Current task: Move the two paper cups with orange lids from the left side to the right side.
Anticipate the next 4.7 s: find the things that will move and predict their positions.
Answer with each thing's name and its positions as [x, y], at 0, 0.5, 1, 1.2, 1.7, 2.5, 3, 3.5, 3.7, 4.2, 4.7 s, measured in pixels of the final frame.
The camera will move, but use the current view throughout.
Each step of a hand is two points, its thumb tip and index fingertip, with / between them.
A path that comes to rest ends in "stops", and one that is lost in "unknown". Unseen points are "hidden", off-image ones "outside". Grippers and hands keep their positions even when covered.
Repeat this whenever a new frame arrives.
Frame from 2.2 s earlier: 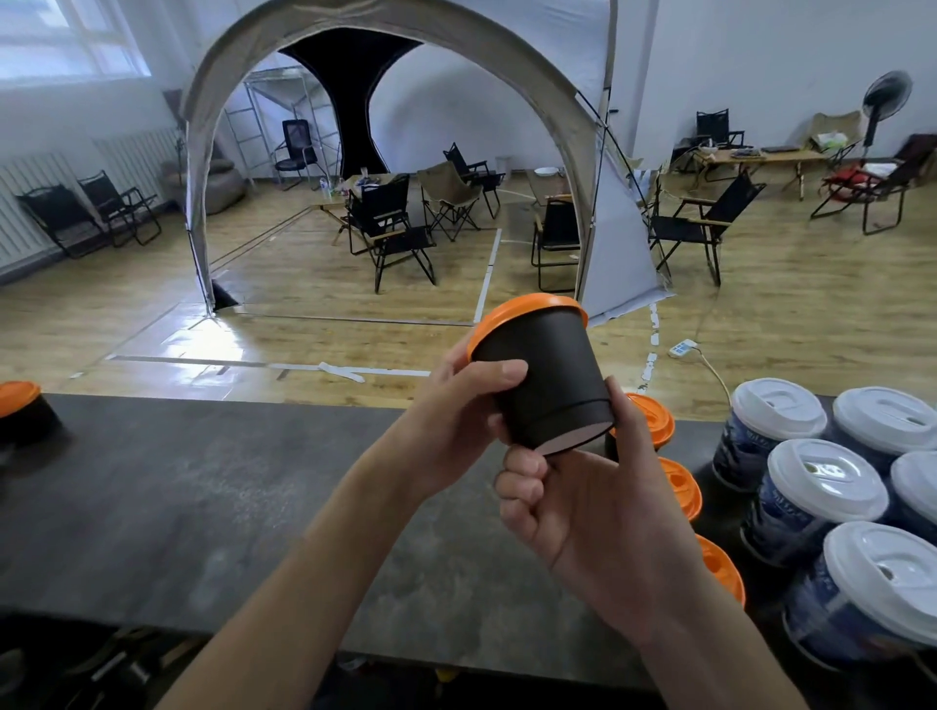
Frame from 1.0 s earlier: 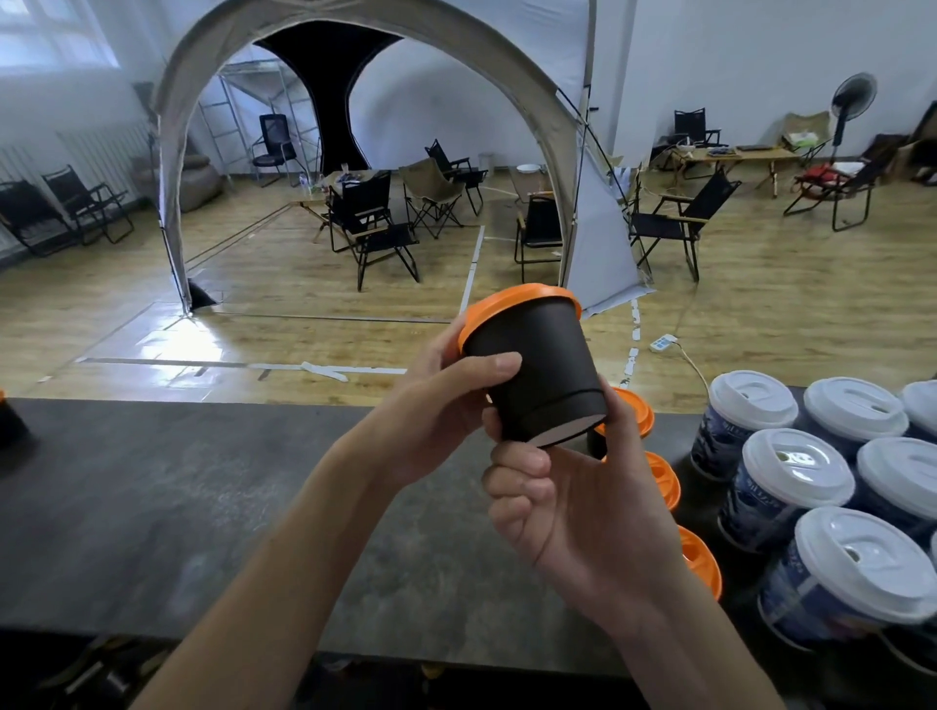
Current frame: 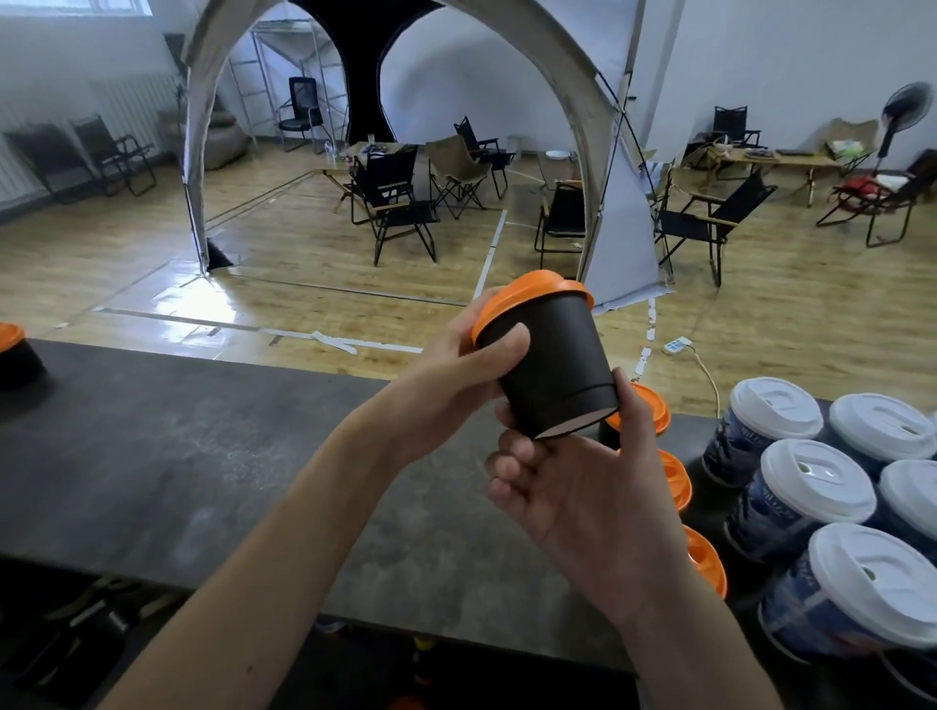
black paper cup with orange lid: [546, 353] [548, 363] [537, 370] [537, 379] [512, 415] [552, 402] [557, 409] stops
glossy dark cup with orange lid: hidden hidden hidden hidden hidden hidden hidden outside outside outside [8, 421]
left hand: [550, 339]/[546, 315] [554, 358]/[542, 316] [525, 320]/[538, 333] [529, 324]/[536, 347] [525, 388]/[559, 389] [581, 428]/[551, 362] [543, 429]/[503, 374] [79, 455]/[51, 442] outside outside outside
right hand: [609, 369]/[491, 414] [587, 360]/[514, 390] [537, 375]/[517, 402] [540, 381]/[493, 416] [467, 415]/[529, 368] [517, 507]/[551, 461] [519, 513]/[534, 484] [171, 436]/[185, 397] [0, 448]/[14, 408] outside outside

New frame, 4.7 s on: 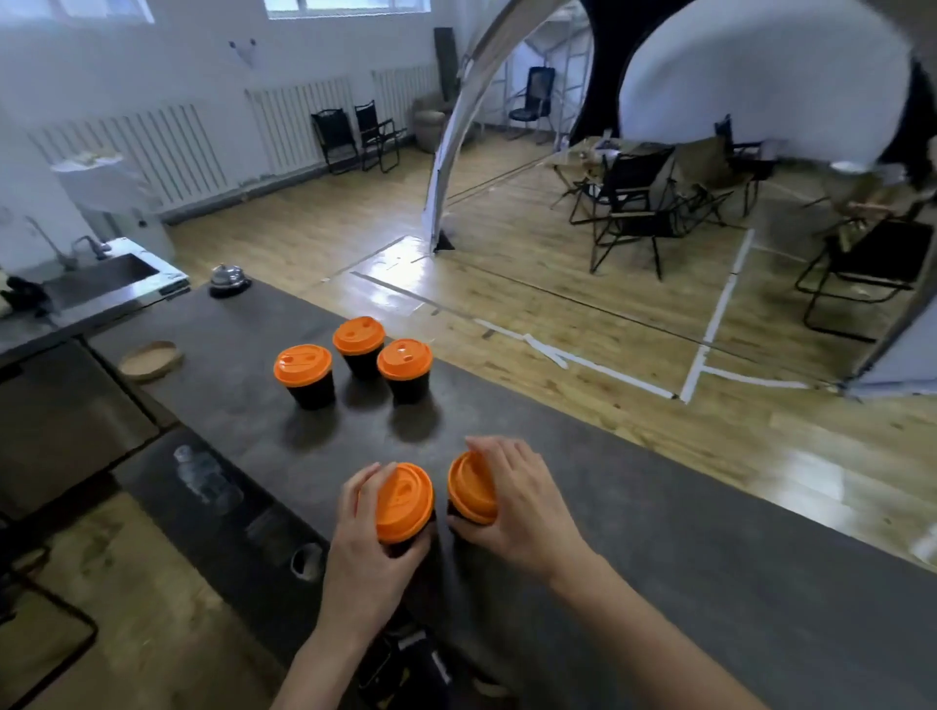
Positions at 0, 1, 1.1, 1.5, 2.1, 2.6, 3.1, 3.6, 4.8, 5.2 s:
glossy dark cup with orange lid: [476, 492] outside outside outside outside outside outside outside outside outside
black paper cup with orange lid: [401, 508] outside stops
left hand: [433, 535]/[399, 467] outside outside outside outside outside outside outside outside outside
right hand: [449, 524]/[467, 443] outside outside outside outside outside outside outside outside outside

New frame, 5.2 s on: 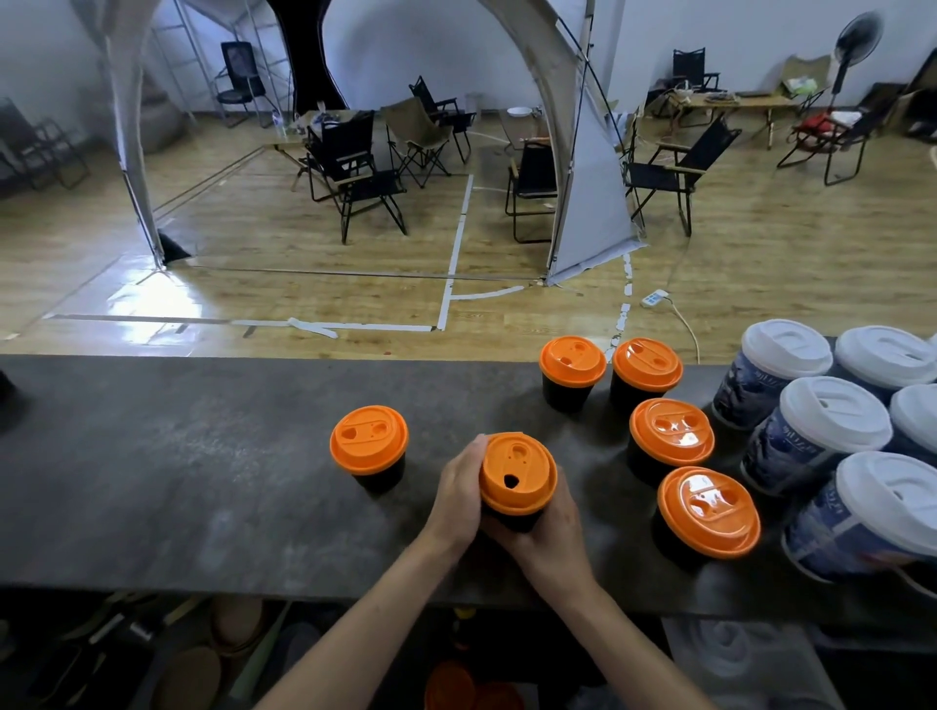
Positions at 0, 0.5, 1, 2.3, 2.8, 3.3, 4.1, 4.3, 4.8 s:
glossy dark cup with orange lid: [517, 482] [514, 479] [512, 478] [512, 473] [527, 391] [582, 240] [592, 187] [597, 182] [600, 210]
left hand: [480, 435]/[519, 444] [480, 425]/[522, 442] [478, 429]/[520, 450] [481, 421]/[522, 444] [522, 325]/[515, 306] [571, 193]/[585, 191] [555, 109]/[635, 197] [546, 102]/[631, 189] [596, 135]/[584, 177]
right hand: [472, 513]/[513, 448] [476, 516]/[520, 446] [471, 518]/[521, 453] [491, 516]/[520, 452] [531, 416]/[499, 406] [696, 199]/[505, 249] [718, 198]/[496, 272] [709, 177]/[490, 265] [677, 173]/[499, 263]

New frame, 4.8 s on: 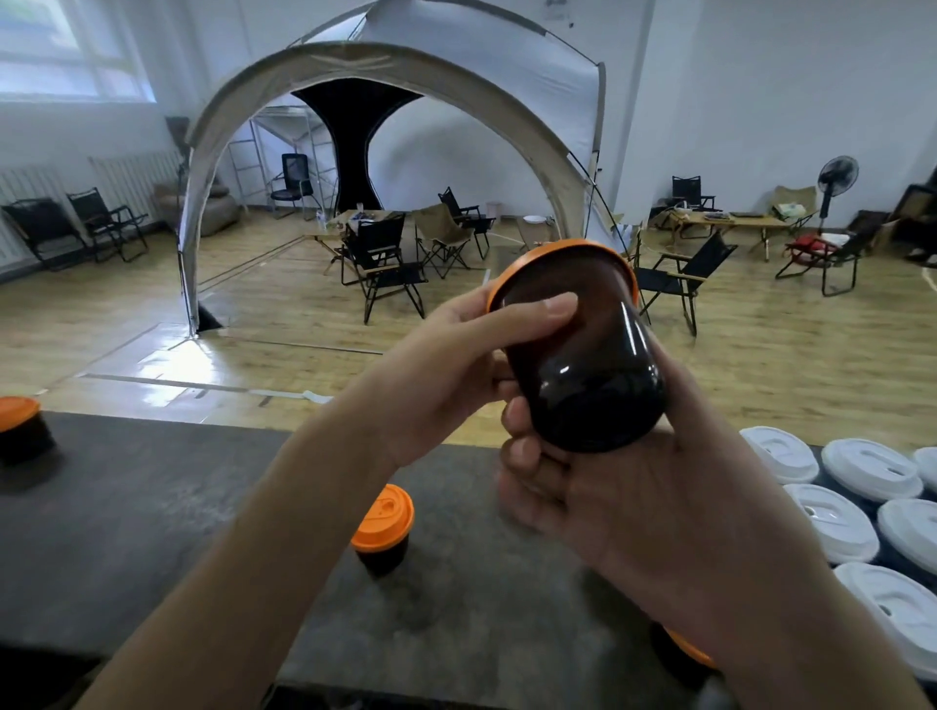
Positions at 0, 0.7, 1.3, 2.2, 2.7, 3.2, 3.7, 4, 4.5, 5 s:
glossy dark cup with orange lid: [577, 345] [557, 343] [551, 355] [551, 349] [569, 395] [502, 474] [564, 520] [583, 516] stops
black paper cup with orange lid: [381, 528] [381, 528] [381, 528] [381, 528] [381, 528] [381, 528] [381, 528] [381, 528] [381, 528] [475, 576]
left hand: [570, 301]/[570, 314] [517, 301]/[551, 343] [521, 324]/[548, 318] [525, 346]/[536, 312] [454, 370]/[510, 392] [452, 447]/[532, 454] [597, 530]/[554, 480] [614, 526]/[567, 475] [410, 485]/[387, 456] [453, 539]/[477, 544]
right hand: [629, 327]/[501, 380] [627, 333]/[482, 396] [607, 338]/[488, 396] [625, 348]/[484, 392] [580, 403]/[606, 377] [488, 487]/[518, 399] [549, 598]/[590, 542] [566, 625]/[588, 576] [525, 621]/[529, 588] [450, 623]/[479, 555]

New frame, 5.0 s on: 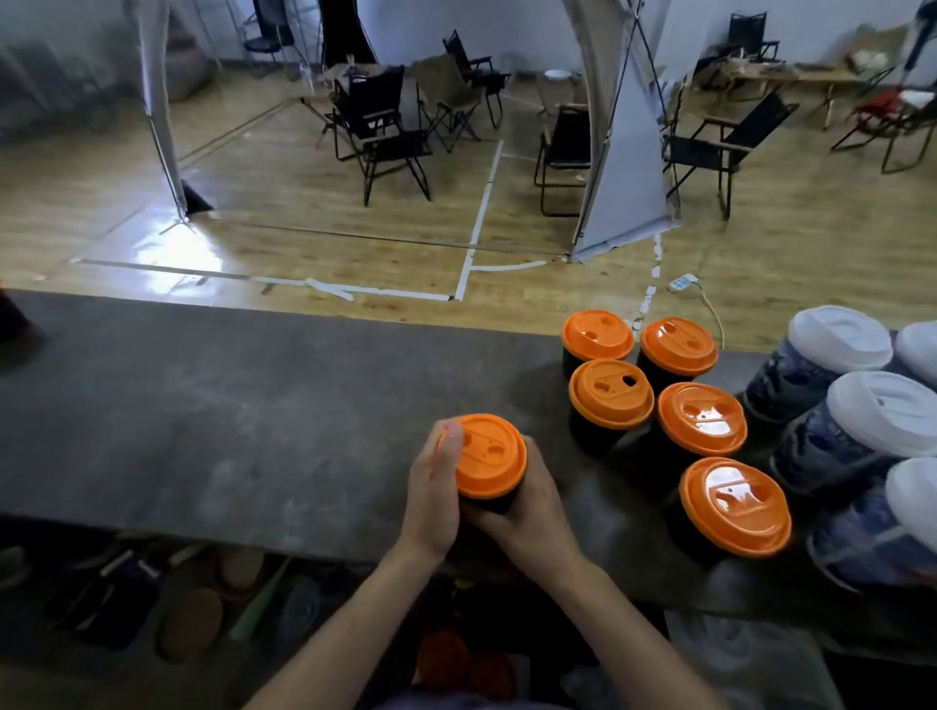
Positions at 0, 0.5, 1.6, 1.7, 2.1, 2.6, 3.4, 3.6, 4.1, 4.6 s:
left hand: [460, 425]/[486, 430] [451, 433]/[488, 432] [452, 408]/[493, 432] [454, 401]/[495, 427] [445, 403]/[491, 428] [442, 407]/[486, 428] [450, 401]/[490, 424] [455, 396]/[494, 425] [450, 405]/[492, 428] [456, 394]/[502, 417]
right hand: [457, 505]/[488, 440] [462, 492]/[503, 428] [452, 494]/[500, 429] [454, 497]/[496, 427] [451, 494]/[490, 431] [446, 496]/[496, 427] [450, 489]/[500, 427] [457, 491]/[496, 431] [446, 496]/[496, 425] [457, 490]/[494, 422]

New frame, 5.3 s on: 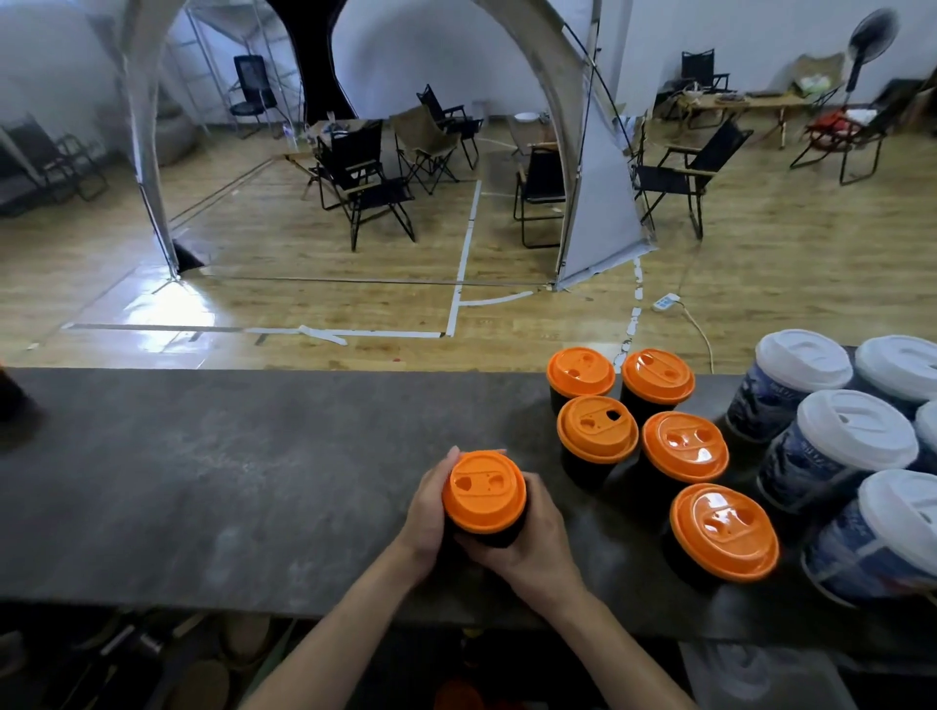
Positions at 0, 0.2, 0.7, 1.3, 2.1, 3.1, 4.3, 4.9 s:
black paper cup with orange lid: [486, 499] [485, 501] [487, 500] [488, 501] [580, 239] [630, 180] [662, 161] [624, 188]
left hand: [454, 448]/[497, 460] [455, 452]/[496, 465] [453, 452]/[495, 464] [455, 453]/[495, 466] [565, 216]/[571, 209] [647, 122]/[637, 160] [602, 141]/[657, 164] [580, 147]/[652, 173]
right hand: [456, 541]/[493, 475] [453, 544]/[488, 471] [450, 545]/[491, 469] [467, 549]/[493, 471] [666, 199]/[510, 238] [704, 181]/[540, 232] [668, 143]/[734, 187] [548, 273]/[694, 148]

